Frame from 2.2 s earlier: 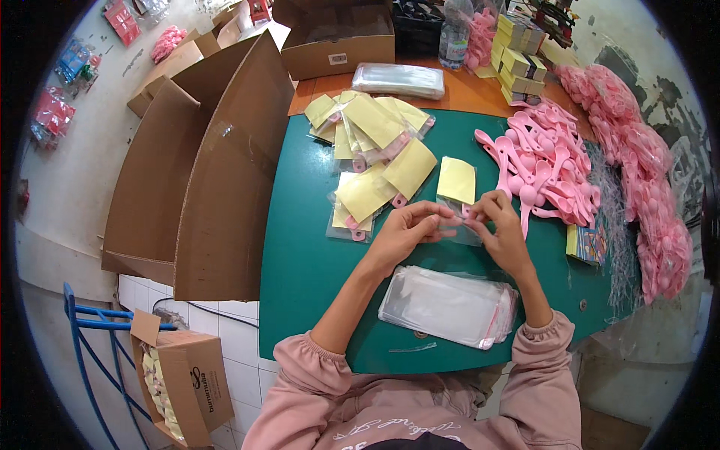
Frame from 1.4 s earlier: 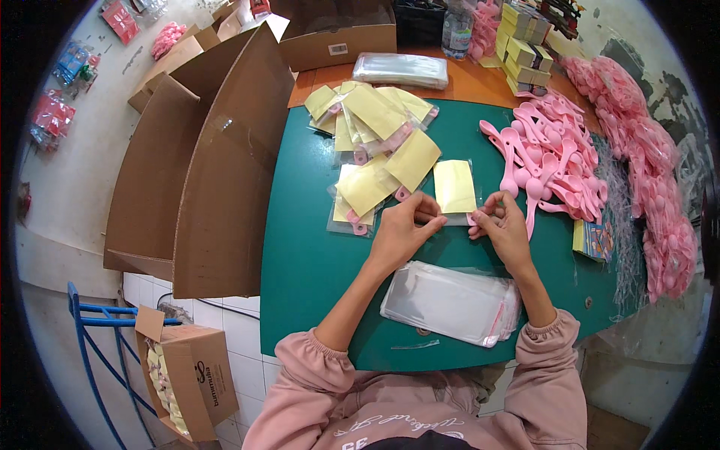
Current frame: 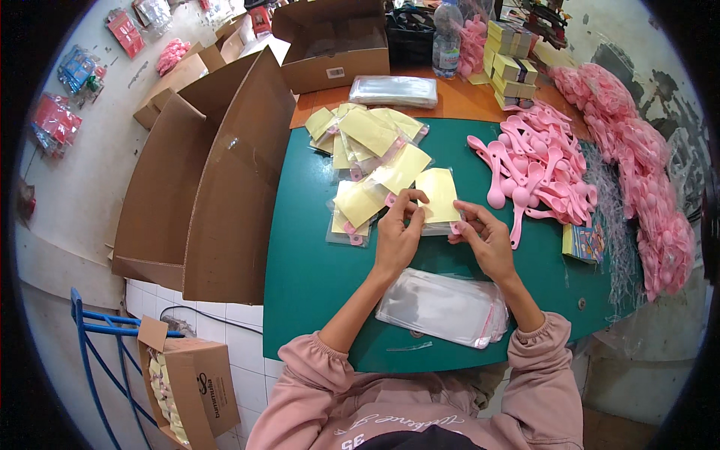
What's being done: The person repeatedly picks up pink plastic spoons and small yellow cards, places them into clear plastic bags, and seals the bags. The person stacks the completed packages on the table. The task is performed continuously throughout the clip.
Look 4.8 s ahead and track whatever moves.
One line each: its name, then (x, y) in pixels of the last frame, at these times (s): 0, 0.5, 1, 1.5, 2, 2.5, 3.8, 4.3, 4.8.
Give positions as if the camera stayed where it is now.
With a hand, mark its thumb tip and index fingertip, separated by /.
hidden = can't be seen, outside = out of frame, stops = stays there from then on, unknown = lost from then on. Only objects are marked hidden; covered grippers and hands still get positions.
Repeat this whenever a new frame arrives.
bagged spoon with yellow card: (439, 201) (378, 150) hidden hidden hidden hidden hidden hidden hidden
large bunch of yellow spoon packages: (369, 144) (369, 144) (362, 130) (355, 127) (368, 109) (327, 84) (204, 187) hidden hidden
left hand: (422, 212)/(426, 201) (381, 174)/(379, 154) (355, 138)/(316, 120) (345, 127)/(334, 115) (367, 110)/(349, 92) (327, 80)/(294, 70) (221, 138)/(220, 123) (349, 221)/(352, 166) (177, 247)/(166, 219)
right hand: (460, 224)/(455, 205) (455, 227)/(448, 213) (381, 149)/(416, 113) (361, 122)/(392, 114) (392, 115)/(394, 97) (360, 78)/(355, 69) (529, 255)/(514, 233) (570, 297)/(553, 272) (568, 289)/(558, 270)

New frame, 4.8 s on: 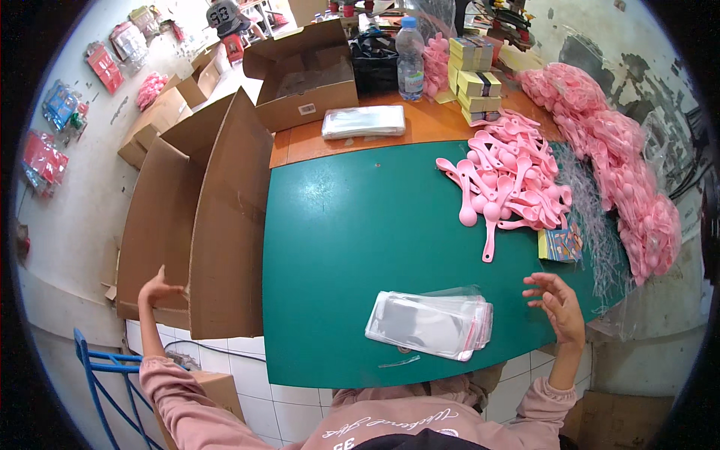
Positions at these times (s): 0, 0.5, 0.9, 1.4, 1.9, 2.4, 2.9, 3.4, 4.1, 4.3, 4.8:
pink plastic spoon: (491, 231) (488, 225) (499, 226) (493, 247) (478, 290) (492, 249) (474, 259) (452, 271) (373, 264) (379, 268) (388, 270)
clear plastic bag: hidden hidden (438, 313) (433, 313) (448, 272) (447, 270) (440, 270) (442, 266) (394, 236) (407, 243) (413, 247)
yellow-backed picture card: hidden hidden hidden hidden hidden hidden hidden hidden (566, 242) (568, 242) (481, 200)
left hand: (177, 286)/(164, 260) (439, 314)/(441, 296) (451, 311)/(452, 299) (448, 301)/(449, 292) (439, 263)/(434, 257) (439, 272)/(440, 262) (435, 277)/(436, 270) (439, 271)/(445, 270) (400, 205)/(420, 216) (418, 219)/(433, 229) (431, 225)/(444, 234)
right hand: (544, 293)/(534, 276) (486, 241)/(496, 217) (516, 232)/(517, 223) (523, 235)/(524, 223) (499, 274)/(500, 262) (522, 243)/(525, 231) (510, 245)/(522, 230) (481, 253)/(491, 245) (582, 232)/(596, 232) (585, 224)/(593, 216) (496, 205)/(499, 186)

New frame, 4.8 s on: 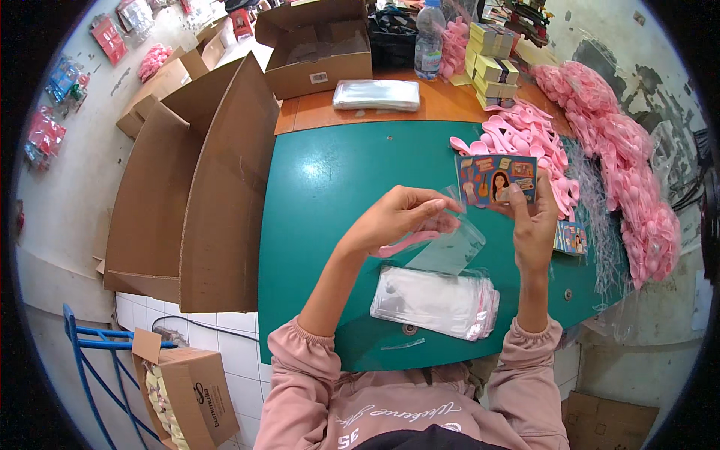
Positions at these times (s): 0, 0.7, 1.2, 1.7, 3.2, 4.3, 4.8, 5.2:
pink plastic spoon: (405, 242) (403, 243) (414, 255) (439, 230) (417, 211) (419, 219) (424, 219) (422, 225)
clear plastic bag: (425, 223) (422, 227) (430, 243) (446, 222) (411, 203) stops
yellow-backed picture card: (497, 180) (462, 222) (445, 234) (439, 214) (413, 183) (412, 190) (411, 195) (408, 199)
left hand: (446, 200)/(458, 212) (442, 209)/(452, 201) (435, 240)/(435, 201) (412, 237)/(426, 201) (389, 236)/(388, 214) (392, 234)/(400, 230) (392, 236)/(400, 225) (401, 240)/(398, 235)
right hand: (514, 185)/(518, 167) (481, 222)/(479, 211) (465, 230)/(459, 222) (466, 220)/(471, 217) (420, 199)/(414, 177) (544, 169)/(544, 162) (435, 234)/(437, 223) (431, 236)/(434, 234)

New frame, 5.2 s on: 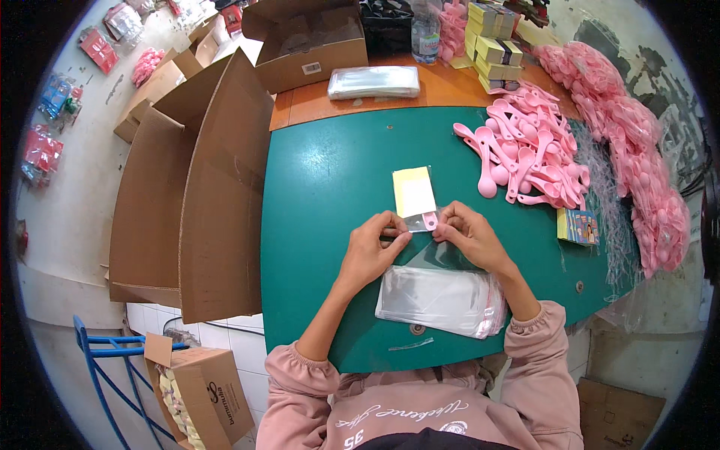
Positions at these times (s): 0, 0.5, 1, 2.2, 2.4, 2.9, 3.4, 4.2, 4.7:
pink plastic spoon: (429, 218) (430, 226) (419, 225) (345, 172) stops
clear plastic bag: (415, 199) (418, 204) (412, 199) (358, 152) stops
yellow-backed picture card: (413, 191) (416, 197) (412, 192) (362, 146) stops
pink plastic spoon: hidden hidden hidden (471, 179) (475, 176) (475, 184) (457, 206) (422, 225) (423, 242)
clear plastic bag: (448, 262) (448, 262) (448, 262) (462, 248) (442, 246) (434, 250) (449, 245) (467, 237) (449, 243)
yellow-backed picture card: hidden hidden hidden hidden hidden hidden hidden (577, 223) (543, 195)
left hand: (407, 234)/(403, 229) (405, 233)/(395, 227) (392, 225)/(390, 202) (445, 220)/(444, 218) (435, 205)/(435, 213) (436, 206)/(430, 192) (444, 205)/(441, 194) (426, 162)/(448, 176) (444, 182)/(458, 199)
right hand: (438, 230)/(441, 227) (439, 218)/(449, 218) (453, 200)/(459, 186) (501, 165)/(498, 162) (506, 159)/(505, 156) (506, 163)/(505, 157) (482, 175)/(482, 170) (593, 214)/(600, 216) (569, 183)/(566, 182)

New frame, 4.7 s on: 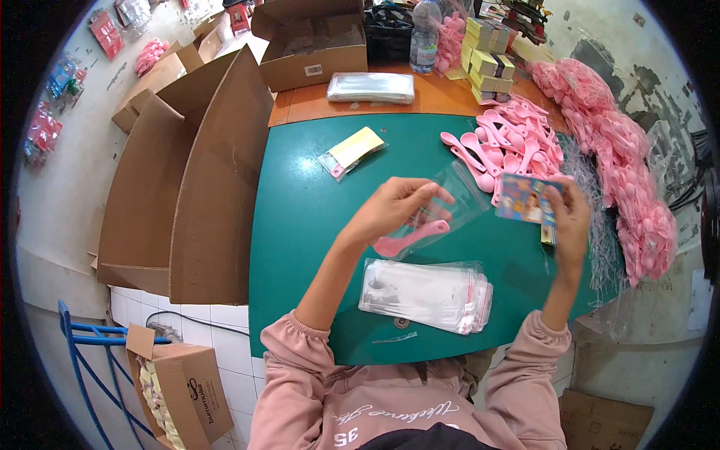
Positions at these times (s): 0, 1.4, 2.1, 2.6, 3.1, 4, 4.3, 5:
pink plastic spoon: (412, 237) (407, 249) (440, 221) (443, 195) (435, 201) (422, 211) (423, 213) (430, 213)
clear plastic bag: (436, 208) (423, 233) (452, 212) (434, 185) (408, 193) (404, 197) (409, 195) (420, 192)
yellow-backed picture card: (529, 199) (439, 225) (446, 202) (419, 162) (405, 179) (401, 179) (406, 179) (419, 178)
left hand: (434, 180)/(447, 198) (447, 211)/(452, 208) (410, 218)/(414, 203) (404, 203)/(403, 192) (396, 219)/(386, 190) (399, 229)/(412, 201) (406, 229)/(427, 223) (404, 236)/(421, 226)
right hand: (554, 188)/(552, 187) (465, 215)/(466, 205) (466, 218)/(476, 216) (455, 204)/(456, 191) (407, 241)/(411, 225) (456, 254)/(462, 246) (580, 170)/(585, 166) (436, 228)/(438, 219)

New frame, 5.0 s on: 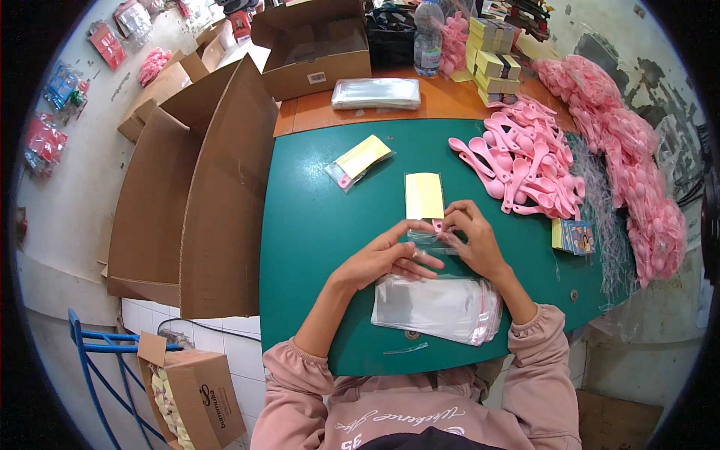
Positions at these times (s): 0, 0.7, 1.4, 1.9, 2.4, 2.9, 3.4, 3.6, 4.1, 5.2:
pink plastic spoon: (438, 224) (439, 227) (439, 229) (335, 164) stops
clear plastic bag: (425, 208) (422, 203) (425, 204) (328, 156) stops
yellow-backed picture card: (424, 196) (421, 196) (424, 197) (326, 150) stops
pink plastic spoon: hidden (469, 158) (469, 158) (471, 161) (476, 163) (480, 213) (470, 211) (463, 221) (425, 256) (402, 247)
clear plastic bag: hidden hidden hidden hidden (440, 295) (432, 242) (432, 242) (432, 249) (433, 239) (429, 226)
left hand: (411, 247)/(429, 236) (411, 240)/(410, 235) (412, 236)/(411, 226) (382, 212)/(373, 195) (458, 277)/(461, 268) (436, 239)/(431, 233) (432, 227)/(427, 213) (434, 231)/(432, 217) (448, 206)/(460, 223) (436, 201)/(446, 216)
right hand: (444, 237)/(446, 228) (446, 234)/(447, 232) (446, 227)/(446, 215) (481, 177)/(485, 169) (495, 171)/(493, 160) (505, 187)/(501, 190) (502, 189)/(499, 188) (489, 197)/(487, 195) (493, 213)/(465, 214) (600, 212)/(604, 210)

